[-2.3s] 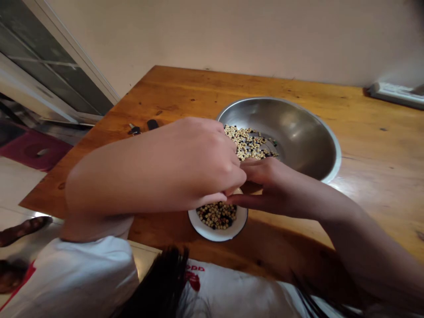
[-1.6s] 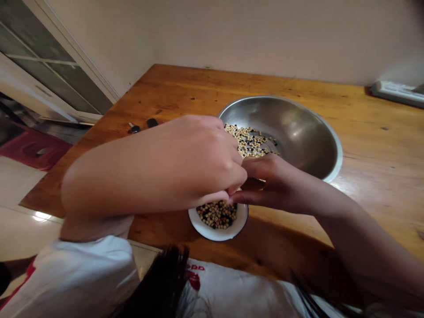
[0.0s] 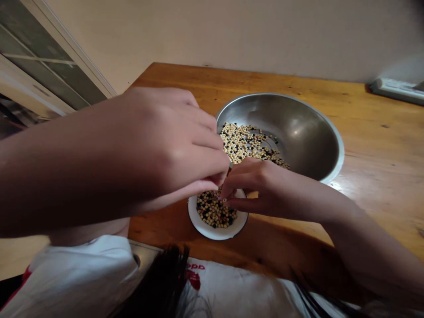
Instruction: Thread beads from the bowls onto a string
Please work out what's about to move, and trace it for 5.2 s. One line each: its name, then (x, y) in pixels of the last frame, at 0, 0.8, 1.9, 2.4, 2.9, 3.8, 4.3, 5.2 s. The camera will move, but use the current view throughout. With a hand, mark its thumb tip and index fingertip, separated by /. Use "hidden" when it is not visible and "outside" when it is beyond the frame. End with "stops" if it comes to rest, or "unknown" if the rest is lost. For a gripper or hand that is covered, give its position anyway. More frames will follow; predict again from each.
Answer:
thin purple string: hidden hidden hidden hidden (258, 136) (283, 117) (312, 115) (315, 168)
black bead: hidden hidden hidden hidden hidden (264, 122) (261, 122) (274, 144)
right hand: (228, 204)/(224, 206) (231, 199)/(225, 204) (250, 161)/(244, 167) (247, 164)/(242, 170) (257, 146)/(253, 146) (277, 122)/(274, 121) (295, 126)/(289, 140) unknown

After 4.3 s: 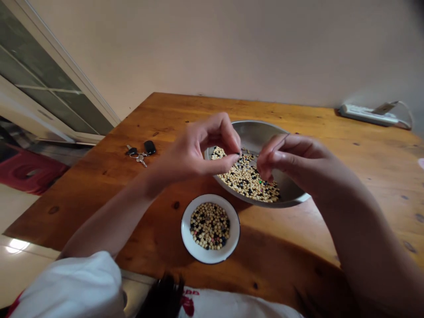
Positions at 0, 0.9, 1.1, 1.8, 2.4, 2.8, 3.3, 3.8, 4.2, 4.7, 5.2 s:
thin purple string: (276, 148) (273, 194) (272, 195) (272, 195) (271, 194) (268, 188) (243, 190) (237, 181) (233, 176) (230, 171) (242, 165)
black bead: (239, 153) (245, 176) (246, 179) (249, 174) (249, 172) (249, 171) (241, 185) hidden hidden hidden hidden
left hand: (238, 159)/(233, 153) (243, 188)/(242, 172) (244, 190)/(243, 173) (244, 184)/(255, 173) (245, 182)/(253, 171) (246, 180)/(252, 171) (241, 191)/(237, 187) unknown
right hand: (265, 156)/(263, 167) (281, 207)/(296, 225) (277, 208)/(296, 223) (275, 208)/(299, 224) (270, 207)/(295, 223) (264, 195)/(293, 213) (240, 196)/(243, 204) (243, 169)/(242, 172) (245, 178)/(239, 181) (240, 171)/(237, 174) (252, 158)/(248, 156)

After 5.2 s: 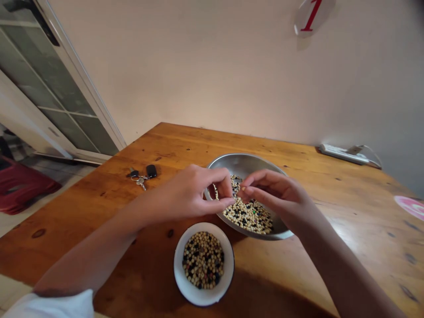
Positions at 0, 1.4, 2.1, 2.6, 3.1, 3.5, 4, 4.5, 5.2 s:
thin purple string: (236, 197) (241, 193) (242, 200) (209, 255) hidden hidden hidden (248, 186) (249, 185)
pale yellow bead: (243, 188) (250, 189) (243, 200) hidden hidden hidden hidden hidden hidden
left hand: (233, 203)/(227, 201) (236, 195)/(230, 201) (240, 204)/(232, 205) (216, 206)/(207, 209) (224, 203)/(214, 212) (226, 210)/(217, 217) (231, 211)/(210, 216) (229, 212)/(214, 215) (229, 225)/(230, 230)
right hand: (244, 192)/(241, 190) (248, 189)/(249, 188) (244, 202)/(245, 200) (213, 256)/(204, 264) (208, 272)/(201, 280) (215, 259)/(211, 264) (250, 190)/(246, 192) (255, 180)/(252, 183) (255, 179)/(254, 181)

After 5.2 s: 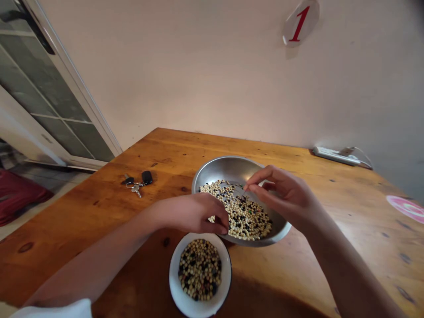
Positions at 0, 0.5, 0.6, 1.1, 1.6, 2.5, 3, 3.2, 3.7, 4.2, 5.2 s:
thin purple string: (244, 191) (251, 191) (253, 191) (250, 233) (247, 240) (240, 235) (222, 239) (219, 232) (224, 222) (229, 192) (237, 202)
pale yellow bead: hidden (229, 233) (233, 229) (231, 201) (233, 209) (233, 220) hidden hidden hidden hidden hidden
left hand: (225, 232)/(227, 237) (226, 235)/(234, 239) (229, 230)/(236, 230) (229, 207)/(230, 189) (231, 210)/(227, 198) (229, 220)/(232, 201) (222, 228)/(224, 220) (220, 230)/(224, 223) (222, 217)/(223, 217) (228, 190)/(222, 176) (240, 207)/(227, 173)
right hand: (249, 185)/(248, 187) (254, 181)/(253, 183) (255, 182)/(251, 180) (242, 214)/(263, 204) (237, 227)/(262, 210) (235, 223)/(259, 213) (224, 233)/(233, 222) (224, 221)/(230, 211) (230, 219)/(227, 223) (235, 218)/(230, 225) (237, 200)/(242, 191)

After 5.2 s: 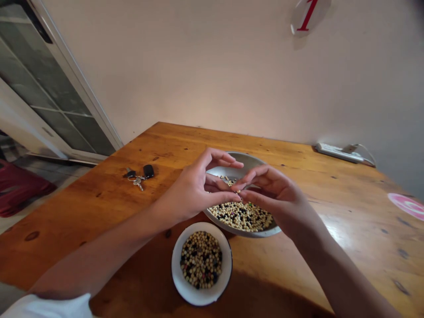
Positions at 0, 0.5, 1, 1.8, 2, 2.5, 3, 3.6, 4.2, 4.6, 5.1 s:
thin purple string: (239, 194) (238, 190) (240, 194) (240, 199) (239, 198) (238, 192) (234, 190) (223, 237) (226, 254) (227, 265) (229, 279)
pale yellow bead: (238, 192) (240, 189) (240, 191) (239, 194) (238, 194) (241, 188) (235, 188) (223, 234) hidden hidden hidden
left hand: (243, 199)/(230, 166) (240, 195)/(226, 166) (240, 199)/(231, 168) (243, 203)/(228, 161) (242, 203)/(228, 161) (237, 197)/(231, 162) (236, 194)/(225, 174) (211, 206)/(225, 194) (226, 204)/(215, 214) (228, 211)/(211, 219) (226, 220)/(217, 223)
right hand: (240, 192)/(245, 184) (243, 190)/(244, 177) (243, 189)/(242, 182) (239, 197)/(239, 197) (240, 197)/(241, 199) (241, 189)/(242, 190) (237, 189)/(237, 189) (228, 239)/(233, 244) (214, 255)/(214, 266) (222, 259)/(217, 261) (229, 267)/(234, 261)

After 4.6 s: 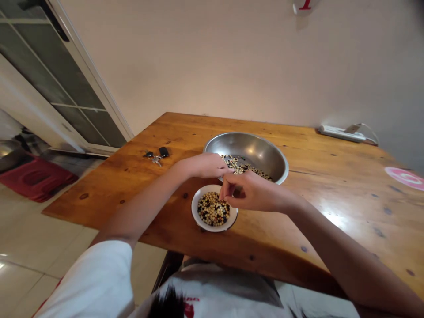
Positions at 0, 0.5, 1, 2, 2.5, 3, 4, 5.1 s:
thin purple string: (233, 198) (235, 207) (228, 198) (231, 196) (233, 196) (230, 195) (231, 197) (233, 197)
left hand: (234, 172)/(220, 181) (232, 179)/(225, 185) (228, 186)/(229, 185) (237, 189)/(226, 186) (231, 185)/(224, 181) (225, 182)/(221, 180) (223, 177)/(224, 174) (231, 192)/(235, 190)
right hand: (230, 199)/(226, 199) (235, 199)/(239, 197) (230, 198)/(231, 196) (236, 197)/(234, 195) (236, 197)/(234, 196) (233, 198)/(229, 196) (234, 198)/(234, 189) (235, 198)/(250, 204)

